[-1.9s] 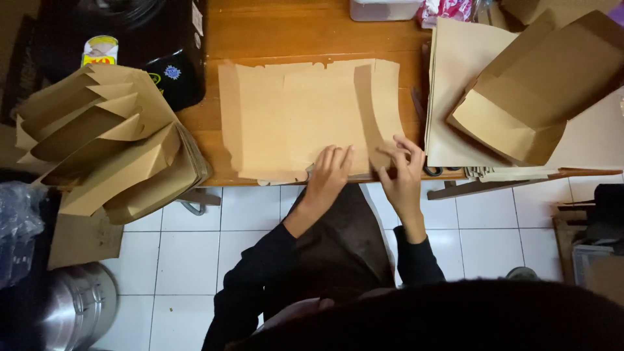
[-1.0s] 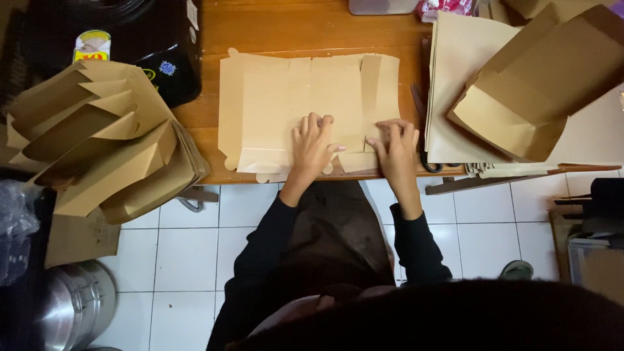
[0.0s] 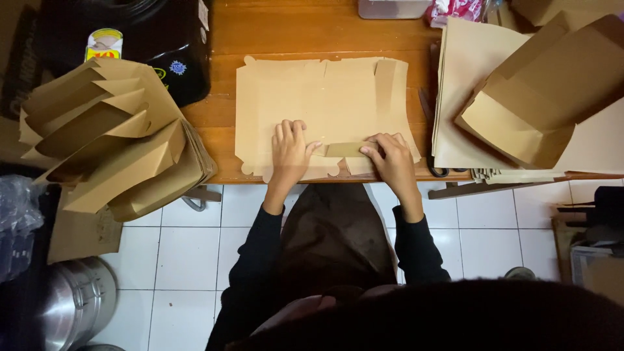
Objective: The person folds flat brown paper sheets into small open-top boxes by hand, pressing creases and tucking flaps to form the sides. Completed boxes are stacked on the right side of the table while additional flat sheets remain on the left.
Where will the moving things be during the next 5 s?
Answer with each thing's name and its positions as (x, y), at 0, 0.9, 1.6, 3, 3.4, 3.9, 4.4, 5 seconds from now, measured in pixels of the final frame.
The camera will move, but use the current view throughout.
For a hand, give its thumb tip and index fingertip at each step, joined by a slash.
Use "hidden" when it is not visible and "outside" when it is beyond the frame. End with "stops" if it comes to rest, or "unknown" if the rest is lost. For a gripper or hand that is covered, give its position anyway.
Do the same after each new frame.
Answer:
left hand: (319, 144)/(303, 130) (299, 153)/(289, 137) (267, 144)/(260, 141) (273, 142)/(280, 141) (327, 146)/(330, 147) (340, 168)/(342, 150) (345, 135)/(332, 113) (322, 140)/(317, 113)
right hand: (361, 151)/(367, 145) (306, 177)/(301, 153) (302, 168)/(301, 151) (400, 138)/(435, 122) (387, 153)/(382, 142) (380, 160)/(379, 149) (376, 136)/(394, 124) (346, 147)/(357, 122)

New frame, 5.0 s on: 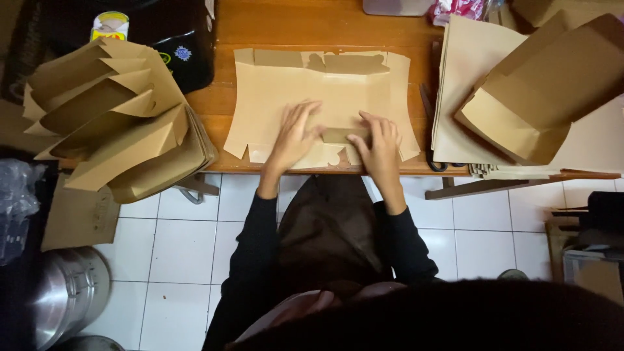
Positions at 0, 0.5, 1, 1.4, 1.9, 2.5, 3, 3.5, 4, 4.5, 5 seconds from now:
brown paper box blank: (315, 103) (318, 101) (330, 96) (331, 91) (332, 94) (331, 96) (322, 100) (335, 93) (331, 94) (331, 84) (334, 85)
left hand: (325, 130)/(322, 103) (326, 142)/(318, 124) (304, 168)/(301, 138) (306, 142)/(299, 126) (282, 173)/(272, 147) (269, 144)/(257, 130) (262, 147)/(270, 144) (318, 164)/(317, 166) (353, 178)/(341, 175) (339, 155)/(335, 161) (333, 147)/(322, 156)
right hand: (349, 139)/(361, 114) (360, 145)/(366, 141) (379, 130)/(384, 129) (339, 151)/(349, 154) (303, 166)/(304, 139) (294, 159)/(293, 132) (317, 158)/(317, 160) (334, 176)/(344, 147) (361, 157)/(363, 162) (355, 152)/(353, 147) (341, 157)/(343, 163)

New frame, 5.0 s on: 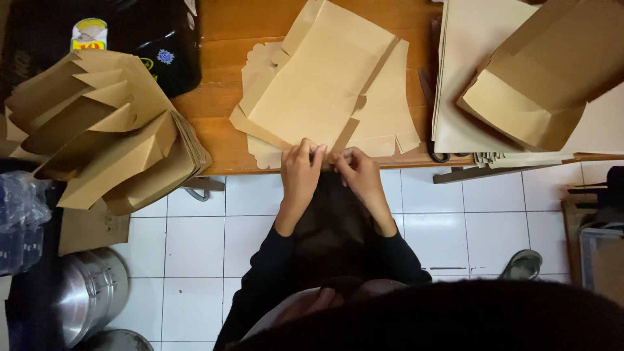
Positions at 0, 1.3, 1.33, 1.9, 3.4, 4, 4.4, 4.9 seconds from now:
left hand: (325, 146)/(315, 156) (314, 144)/(315, 147) (313, 145)/(314, 147) (314, 146)/(312, 146) (319, 155)/(312, 153) (308, 152)/(309, 155) (320, 151)/(315, 150) (339, 161)/(336, 159)
right hand: (335, 155)/(339, 161) (321, 147)/(325, 158) (321, 147)/(326, 158) (322, 149)/(321, 155) (321, 149)/(321, 147) (325, 138)/(325, 145) (346, 144)/(343, 136) (346, 149)/(352, 137)

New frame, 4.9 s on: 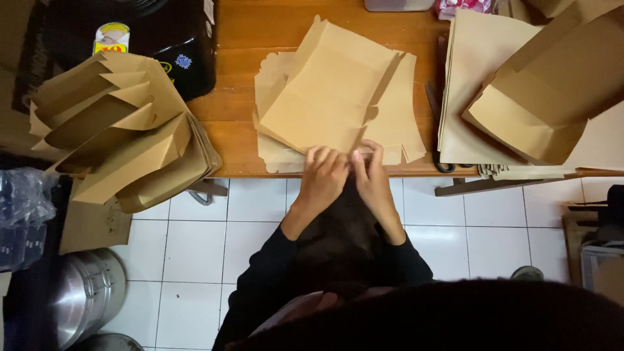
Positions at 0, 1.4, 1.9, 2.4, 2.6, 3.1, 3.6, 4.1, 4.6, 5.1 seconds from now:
brown paper box blank: (331, 92) (312, 104) (291, 126) (288, 124) stops
left hand: (348, 165)/(346, 164) (381, 155)/(377, 150) (371, 121)/(367, 114) (359, 121)/(362, 119) (357, 123)/(362, 117) (358, 126)/(363, 121) (363, 130)/(370, 125) (361, 129)/(372, 119) (357, 128)/(369, 122) (365, 137)/(362, 132)
right hand: (356, 153)/(361, 142) (362, 168)/(378, 143) (371, 143)/(377, 137) (365, 124)/(364, 129) (364, 119)/(364, 125) (361, 125)/(364, 128) (366, 130)/(369, 130) (368, 131)/(369, 132) (368, 127)/(367, 127) (371, 133)/(371, 127)

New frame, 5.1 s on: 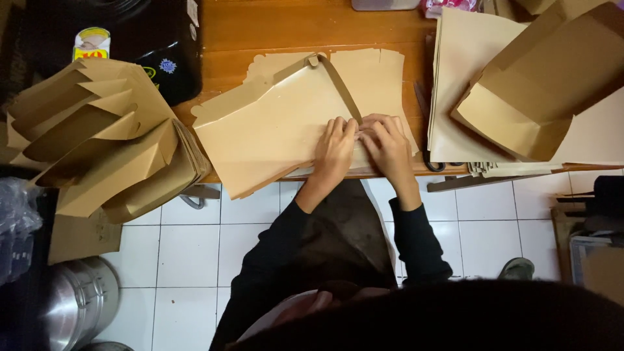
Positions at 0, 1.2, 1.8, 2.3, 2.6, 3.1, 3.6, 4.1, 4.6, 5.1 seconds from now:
brown paper box blank: (280, 125) (288, 114) (284, 111) (290, 106) (302, 96) (315, 92) (273, 108) (284, 91) (285, 90) (293, 89)
left hand: (354, 139)/(351, 134) (363, 146)/(353, 142) (347, 158)/(339, 134) (303, 146)/(296, 149) (314, 140)/(313, 139) (300, 139)/(304, 136) (312, 141)/(311, 137) (316, 144)/(313, 136) (317, 140)/(313, 129) (319, 142)/(314, 128)
right hand: (360, 135)/(360, 130) (374, 141)/(373, 125) (367, 139)/(365, 134) (373, 149)/(369, 154) (324, 160)/(321, 144) (339, 135)/(342, 125) (343, 138)/(335, 114) (329, 142)/(349, 106) (333, 137)/(347, 110) (333, 132)/(346, 112)

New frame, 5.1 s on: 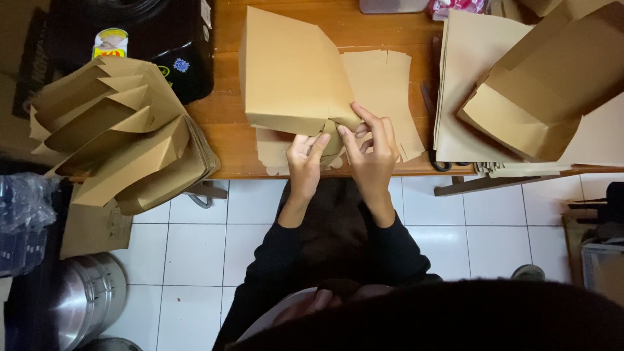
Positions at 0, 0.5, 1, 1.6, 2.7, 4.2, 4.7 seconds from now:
brown paper box blank: (302, 84) (296, 85) (307, 81) (312, 80) (303, 108) (295, 108) (297, 112)
left hand: (327, 136)/(323, 124) (330, 140)/(322, 125) (335, 138)/(333, 131) (340, 141)/(329, 120) (325, 132)/(328, 130) (320, 136)/(327, 147) (323, 126)/(332, 128)
right hand: (341, 125)/(355, 105) (345, 130)/(370, 100) (351, 124)/(376, 110) (344, 121)/(354, 105) (347, 133)/(360, 143) (332, 139)/(342, 141) (334, 140)/(346, 140)

